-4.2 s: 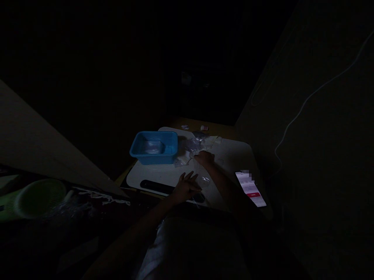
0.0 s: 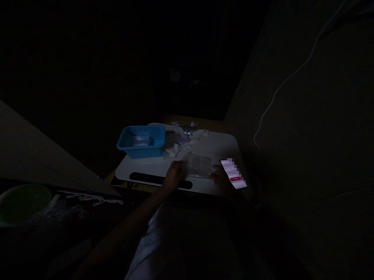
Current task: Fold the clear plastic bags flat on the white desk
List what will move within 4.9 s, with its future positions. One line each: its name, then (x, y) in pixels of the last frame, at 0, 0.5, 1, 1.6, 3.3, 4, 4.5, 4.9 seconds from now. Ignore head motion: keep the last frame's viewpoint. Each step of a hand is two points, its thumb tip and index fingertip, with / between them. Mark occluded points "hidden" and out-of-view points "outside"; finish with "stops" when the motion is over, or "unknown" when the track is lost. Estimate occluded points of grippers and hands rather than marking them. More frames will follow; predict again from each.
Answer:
left hand: (180, 171)/(185, 163) (184, 173)/(182, 160) (186, 168)/(181, 161) (190, 170)/(193, 163) (196, 174)/(197, 163) (187, 171)/(186, 160) (186, 173)/(186, 161) (186, 176)/(185, 161)

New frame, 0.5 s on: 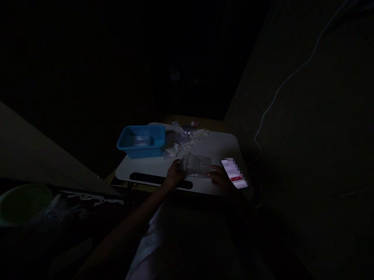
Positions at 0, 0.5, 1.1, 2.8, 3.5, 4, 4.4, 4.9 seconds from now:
left hand: (185, 173)/(182, 160) (186, 168)/(181, 161) (190, 170)/(194, 163) (197, 174)/(198, 163) (187, 170)/(187, 160) (186, 173)/(186, 161) (186, 175)/(186, 161) (185, 170)/(185, 161)

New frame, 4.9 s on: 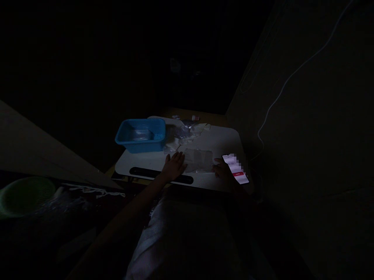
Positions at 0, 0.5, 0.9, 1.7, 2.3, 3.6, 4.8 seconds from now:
left hand: (185, 165)/(185, 155) (187, 167)/(185, 155) (186, 163)/(188, 155) (187, 168)/(185, 154) (186, 170)/(186, 154) (184, 159)/(186, 151) (195, 161)/(193, 152)
right hand: (213, 166)/(213, 160) (214, 167)/(213, 160) (214, 167)/(214, 160) (213, 167)/(213, 161) (213, 168)/(213, 161) (209, 161)/(207, 152) (197, 161)/(198, 152)

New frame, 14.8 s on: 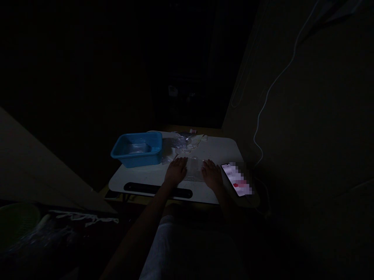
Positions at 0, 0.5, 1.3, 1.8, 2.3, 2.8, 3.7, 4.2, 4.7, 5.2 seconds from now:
left hand: (185, 168)/(187, 159) (185, 168)/(186, 160) (185, 168)/(187, 158) (185, 168)/(179, 152) (185, 168)/(183, 156) (185, 168)/(186, 161) (185, 168)/(186, 161) (185, 165)/(186, 160) (192, 180)/(193, 171) (186, 175)/(189, 174)
right hand: (203, 168)/(204, 161) (203, 168)/(204, 161) (203, 168)/(204, 161) (203, 168)/(204, 159) (203, 168)/(205, 160) (203, 168)/(204, 161) (208, 169)/(207, 162) (208, 181)/(204, 182) (210, 176)/(205, 177) (208, 177)/(205, 178)

